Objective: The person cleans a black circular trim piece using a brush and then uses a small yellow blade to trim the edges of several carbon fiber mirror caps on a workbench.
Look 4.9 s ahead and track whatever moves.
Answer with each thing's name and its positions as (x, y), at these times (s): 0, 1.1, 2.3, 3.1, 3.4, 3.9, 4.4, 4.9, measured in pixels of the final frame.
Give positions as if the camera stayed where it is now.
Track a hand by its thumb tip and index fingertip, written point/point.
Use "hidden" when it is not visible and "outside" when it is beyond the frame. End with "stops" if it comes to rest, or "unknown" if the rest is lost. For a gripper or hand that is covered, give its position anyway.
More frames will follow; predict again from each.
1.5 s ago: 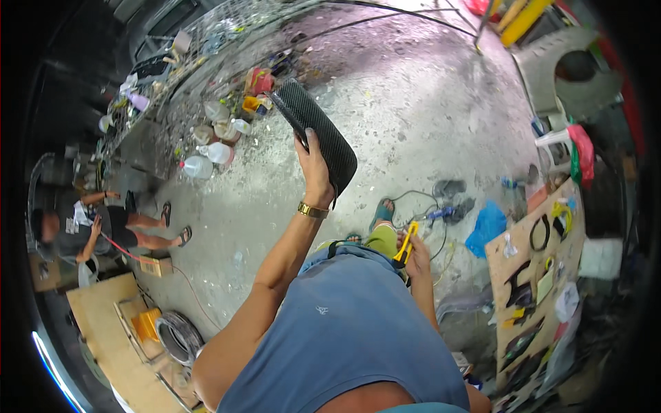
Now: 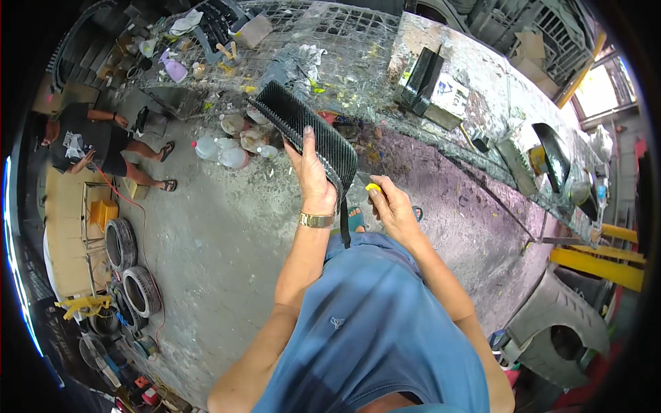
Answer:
black finned carbon fiber trim piece: (312, 132) (324, 107) (325, 97) (327, 107) (328, 111) (327, 112) (326, 118) (331, 122)
yellow utility knife: (376, 192) (386, 166) (387, 160) (388, 164) (386, 171) (385, 171) (384, 175) (387, 180)
left hand: (308, 129)/(296, 122) (322, 106)/(313, 102) (317, 95)/(313, 92) (316, 105)/(321, 101) (315, 107)/(321, 103) (309, 109)/(320, 103) (308, 111)/(316, 105) (312, 114)/(321, 106)
right hand: (370, 194)/(370, 180) (379, 165)/(380, 150) (380, 158)/(381, 141) (380, 164)/(382, 149) (380, 172)/(383, 155) (380, 173)/(383, 156) (379, 178)/(381, 161) (381, 186)/(383, 167)

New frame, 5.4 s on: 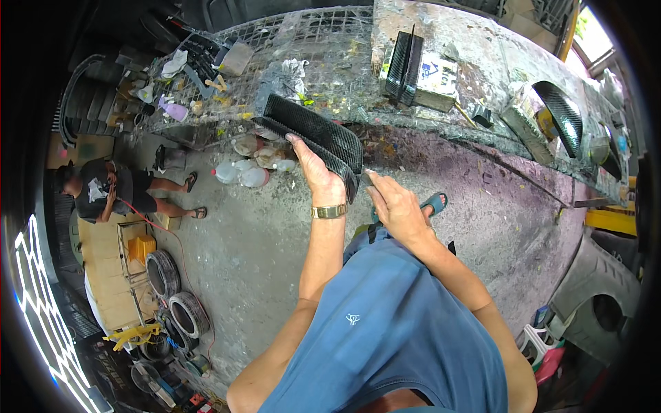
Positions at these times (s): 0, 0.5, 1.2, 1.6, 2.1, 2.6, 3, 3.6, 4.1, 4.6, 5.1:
black finned carbon fiber trim piece: (314, 137) (312, 131) (311, 123) (311, 124) (312, 118) (318, 114) (317, 120) (319, 119) (320, 125) (318, 127) (311, 128)
yellow utility knife: (377, 186) (376, 180) (377, 176) (378, 177) (380, 178) (382, 171) (399, 171) (391, 174) (389, 176) (387, 187) (386, 176)
left hand: (288, 134)/(307, 121) (285, 126)/(306, 112) (286, 120)/(304, 107) (283, 119)/(305, 106) (284, 116)/(307, 102) (287, 108)/(310, 96) (279, 112)/(317, 98) (271, 112)/(323, 98) (271, 115)/(322, 92) (265, 120)/(319, 93) (267, 120)/(312, 101)
right hand: (372, 192)/(372, 172) (371, 182)/(369, 162) (372, 178)/(370, 158) (373, 183)/(370, 162) (375, 180)/(373, 160) (378, 175)/(375, 154) (390, 175)/(393, 155) (370, 168)/(372, 157) (359, 166)/(368, 168) (359, 178)/(368, 182) (366, 167)/(373, 162)

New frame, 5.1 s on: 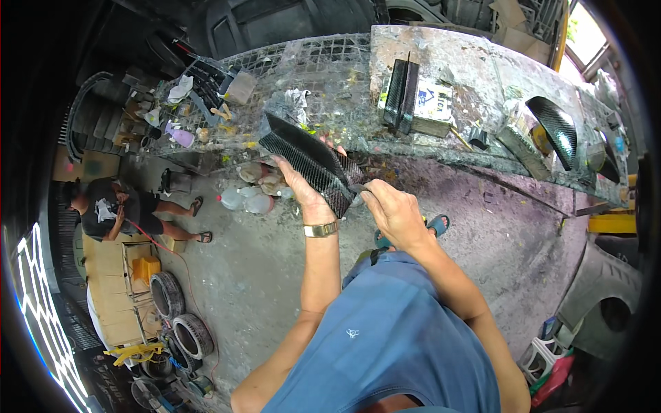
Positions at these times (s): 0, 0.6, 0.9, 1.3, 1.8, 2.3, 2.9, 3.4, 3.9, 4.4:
black finned carbon fiber trim piece: (313, 161) (315, 155) (310, 151) (303, 140) (320, 159) (331, 182) (331, 172) (337, 178) (332, 175) (352, 194)
yellow utility knife: (384, 206) (381, 212) (397, 222) (382, 186) (453, 237) (447, 236) (418, 230) (400, 235) (402, 227) (437, 225)
left hand: (272, 154)/(314, 135) (275, 150)/(314, 133) (276, 152)/(301, 134) (291, 151)/(304, 137) (344, 188)/(319, 169) (314, 215)/(351, 173) (293, 197)/(344, 151) (293, 200)/(342, 150) (277, 181)/(324, 136) (340, 171)/(353, 152)
right hand: (365, 198)/(372, 193) (354, 194)/(369, 206) (370, 213)/(377, 210) (369, 186)/(379, 179) (443, 215)/(448, 216) (437, 219)/(439, 224) (420, 192)/(400, 205) (406, 191)/(392, 205) (407, 186)/(396, 202) (431, 198)/(422, 200)

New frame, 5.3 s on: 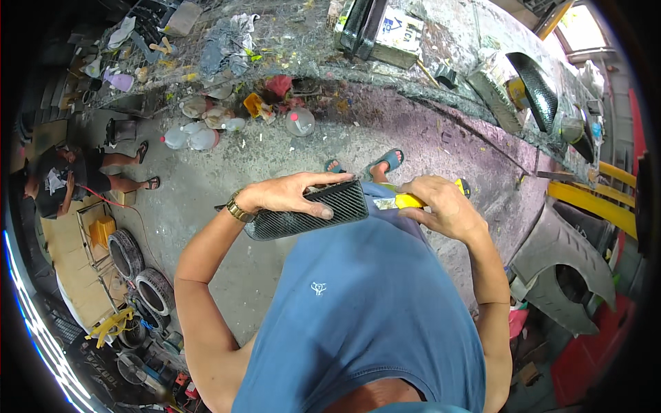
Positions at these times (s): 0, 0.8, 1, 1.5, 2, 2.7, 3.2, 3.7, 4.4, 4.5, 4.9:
black finned carbon fiber trim piece: (307, 212) (313, 215) (313, 212) (316, 211) (318, 213) (316, 210) (317, 208) (315, 212) (319, 208) stops
yellow utility knife: (418, 199) (408, 206) (408, 203) (409, 198) (410, 202) (408, 193) (409, 189) (405, 192) (407, 192) (407, 185) (416, 182)
left hand: (330, 221)/(351, 177) (336, 230)/(361, 188) (334, 230)/(364, 187) (336, 233)/(371, 190) (333, 237)/(370, 196) (325, 235)/(369, 193) (326, 233)/(372, 193) (326, 235)/(371, 194) (322, 214)/(356, 194) (320, 209)/(350, 195) (325, 211)/(353, 200)
right hand: (405, 214)/(404, 194) (393, 225)/(393, 208) (394, 222)/(394, 205) (394, 216)/(395, 199) (396, 221)/(396, 203) (396, 213)/(391, 193) (395, 210)/(389, 188) (393, 208)/(391, 189) (398, 198)/(395, 196) (404, 185)/(400, 187) (391, 192)/(393, 186)

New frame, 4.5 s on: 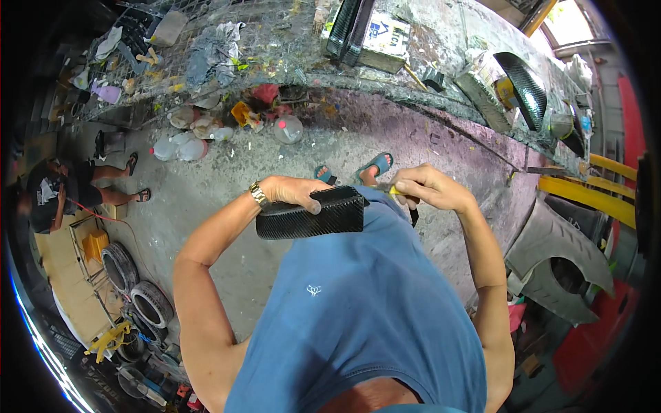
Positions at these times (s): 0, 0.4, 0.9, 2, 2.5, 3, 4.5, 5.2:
black finned carbon fiber trim piece: (311, 215) (314, 217) (315, 223) (320, 218) (230, 122) (349, 129) (367, 141) (365, 138)
yellow utility knife: (399, 191) (409, 188) (413, 200) (456, 165) (431, 158) (431, 62) (448, 62) (448, 62)
dark gray folded sandpaper: (434, 80) (434, 80) (434, 80) (434, 80) (434, 80) (434, 80) (435, 100) (427, 114)
left hand: (312, 218)/(342, 202) (318, 221)/(345, 208) (322, 228)/(352, 214) (333, 220)/(355, 200) (220, 127)/(221, 98) (344, 108)/(338, 97) (392, 132)/(384, 99) (392, 139)/(390, 103)
right hand: (396, 191)/(392, 194) (383, 200)/(385, 192) (384, 208)/(388, 201) (440, 165)/(444, 157) (425, 144)/(426, 140) (431, 67)/(432, 54) (444, 99)/(430, 92) (428, 126)/(417, 103)

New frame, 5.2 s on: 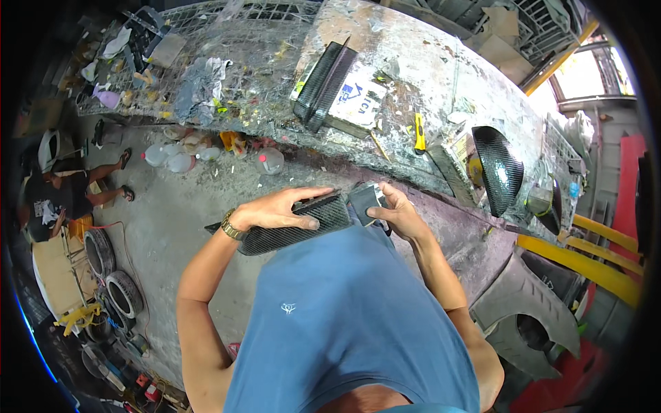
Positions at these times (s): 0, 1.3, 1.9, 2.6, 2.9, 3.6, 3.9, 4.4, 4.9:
black finned carbon fiber trim piece: (296, 224) (308, 223) (310, 229) (313, 231) (313, 230) stops
dark gray folded sandpaper: (366, 203) (377, 211) (373, 218) (379, 227) (377, 216) (379, 210) (380, 207) (396, 184) (385, 200)
left hand: (317, 231)/(332, 188) (331, 225)/(344, 190) (333, 226)/(345, 198) (335, 237)/(352, 201) (335, 233)/(351, 202) (336, 236)/(348, 193) (336, 238)/(350, 196) (332, 225)/(343, 194) (334, 219)/(342, 196)
right hand: (368, 213)/(364, 186) (382, 224)/(369, 201) (380, 233)/(363, 207) (388, 241)/(367, 217) (386, 228)/(366, 207) (371, 206)/(375, 201) (369, 202)/(374, 199) (398, 176)/(400, 171) (385, 207)/(382, 191)

